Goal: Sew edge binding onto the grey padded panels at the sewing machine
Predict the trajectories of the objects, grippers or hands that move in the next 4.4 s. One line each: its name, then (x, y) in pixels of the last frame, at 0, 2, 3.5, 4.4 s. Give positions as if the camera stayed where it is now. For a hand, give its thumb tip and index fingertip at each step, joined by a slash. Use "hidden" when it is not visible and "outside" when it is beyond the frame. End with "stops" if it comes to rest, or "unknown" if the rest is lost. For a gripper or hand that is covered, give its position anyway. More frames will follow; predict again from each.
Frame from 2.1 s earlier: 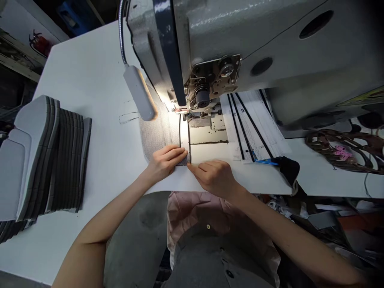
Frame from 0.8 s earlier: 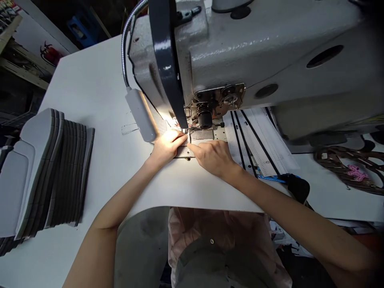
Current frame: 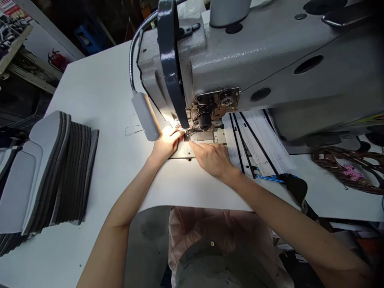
grey padded panel: (167, 124) (136, 210) hidden hidden
grey padded panel: hidden outside (160, 233) (165, 220)
left hand: (179, 135)/(185, 133) outside (174, 143)/(174, 140) (179, 141)/(184, 140)
right hand: (198, 150)/(192, 147) (125, 188)/(104, 170) (185, 177)/(184, 183) (191, 169)/(190, 174)

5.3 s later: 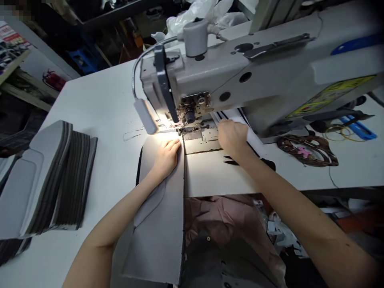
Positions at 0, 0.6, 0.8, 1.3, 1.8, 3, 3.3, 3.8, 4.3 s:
grey padded panel: (159, 212) (158, 214) (156, 213) (156, 211) (158, 200) (158, 174) (158, 170) (155, 159) (152, 152)
white binding strip with black edges: (220, 122) (201, 198) (191, 199) (181, 198) (184, 187) (183, 164) (184, 160) (183, 154) (182, 147)
left hand: (173, 150)/(183, 144) (170, 148)/(175, 145) (176, 151)/(183, 147) (177, 155)/(183, 152) (179, 146)/(183, 146) (181, 148)/(184, 147) (180, 142)/(182, 144) (180, 142)/(182, 146) (181, 148)/(183, 151)
right hand: (223, 127)/(220, 128) (187, 168)/(183, 168) (186, 167)/(182, 170) (184, 182)/(182, 162) (187, 178)/(181, 158) (188, 179)/(184, 161) (187, 186)/(186, 164) (185, 173)/(187, 150) (184, 161)/(188, 139)

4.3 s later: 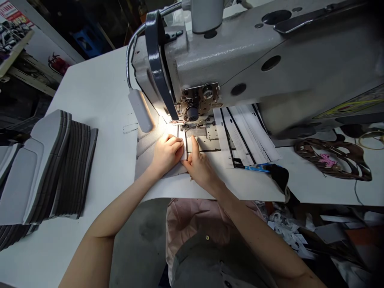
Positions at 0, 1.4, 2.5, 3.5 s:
grey padded panel: (151, 148) (153, 142) (152, 130) (149, 127)
white binding strip with black edges: (183, 144) (182, 139) (181, 131) hidden
left hand: (182, 145)/(184, 149) (177, 151)/(186, 150) (176, 134)/(181, 135) (171, 130)/(175, 128)
right hand: (185, 160)/(191, 136) (193, 162)/(187, 162) (191, 143)/(183, 138) (194, 145)/(186, 144)

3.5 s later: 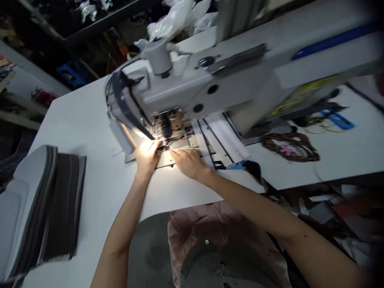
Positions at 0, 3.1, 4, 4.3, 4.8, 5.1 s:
grey padded panel: (21, 204) (91, 231) (151, 231) (151, 226) (155, 213) (156, 212)
orange strip: hidden (148, 208) hidden hidden (185, 225) (185, 224)
left hand: (155, 147)/(160, 144) (106, 229)/(117, 195) (156, 159)/(155, 154) (160, 157)/(159, 153) (164, 149)/(161, 147) unknown
right hand: (178, 157)/(172, 157) (148, 208)/(148, 207) (166, 194)/(163, 173) (169, 193)/(162, 177) (173, 185)/(166, 171) (173, 183)/(167, 169)

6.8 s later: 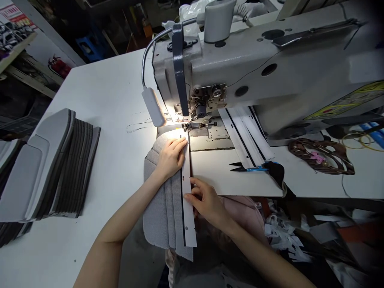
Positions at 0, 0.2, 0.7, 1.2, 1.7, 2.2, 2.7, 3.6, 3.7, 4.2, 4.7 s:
grey padded panel: (163, 196) (163, 195) (165, 190) (167, 182) (165, 176) (166, 168) (163, 156) (163, 144) (164, 142) stops
white binding strip with black edges: (188, 190) (188, 190) (188, 185) (190, 175) (190, 177) (187, 168) (186, 161) (186, 149) (186, 143) stops
left hand: (181, 151)/(188, 142) (182, 150)/(188, 145) (183, 148)/(187, 147) (184, 152)/(191, 145) (187, 170)/(195, 158) (185, 161)/(194, 150) (184, 160)/(193, 149) (184, 150)/(191, 143) (184, 151)/(191, 144) (185, 161)/(191, 154) (185, 159)/(191, 155)
right hand: (185, 193)/(182, 181) (185, 193)/(181, 182) (198, 214)/(191, 195) (196, 208)/(197, 215) (197, 213)/(195, 195) (196, 205)/(189, 182) (190, 190)/(187, 170) (188, 177)/(187, 163) (189, 175)/(186, 166) (192, 172)/(190, 179) (192, 172)/(191, 179)

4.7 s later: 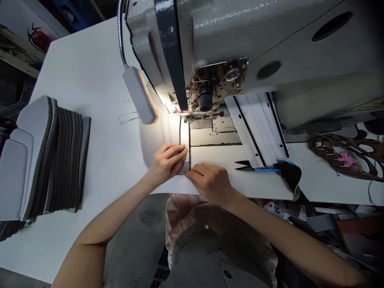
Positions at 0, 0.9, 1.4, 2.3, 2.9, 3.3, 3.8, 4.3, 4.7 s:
grey padded panel: (161, 134) (163, 124) (161, 116) (164, 111) (161, 110) (132, 100) (140, 209) (105, 197) (138, 266)
grey padded panel: outside outside outside outside outside outside outside outside (132, 191)
white binding strip with black edges: (185, 138) (185, 128) (185, 125) hidden hidden (172, 123) (89, 177) hidden hidden
left hand: (184, 157)/(191, 152) (178, 142)/(188, 140) (178, 129)/(187, 128) (179, 120)/(183, 122) (171, 118)/(175, 118) (157, 124)/(164, 125) outside outside (130, 231)/(146, 211)
right hand: (192, 172)/(190, 177) (194, 155)/(187, 155) (195, 142)/(188, 143) (193, 136)/(188, 133) (194, 138)/(187, 135) (193, 146)/(189, 136) (82, 159)/(73, 146) (121, 168)/(103, 148) (135, 161)/(139, 158)

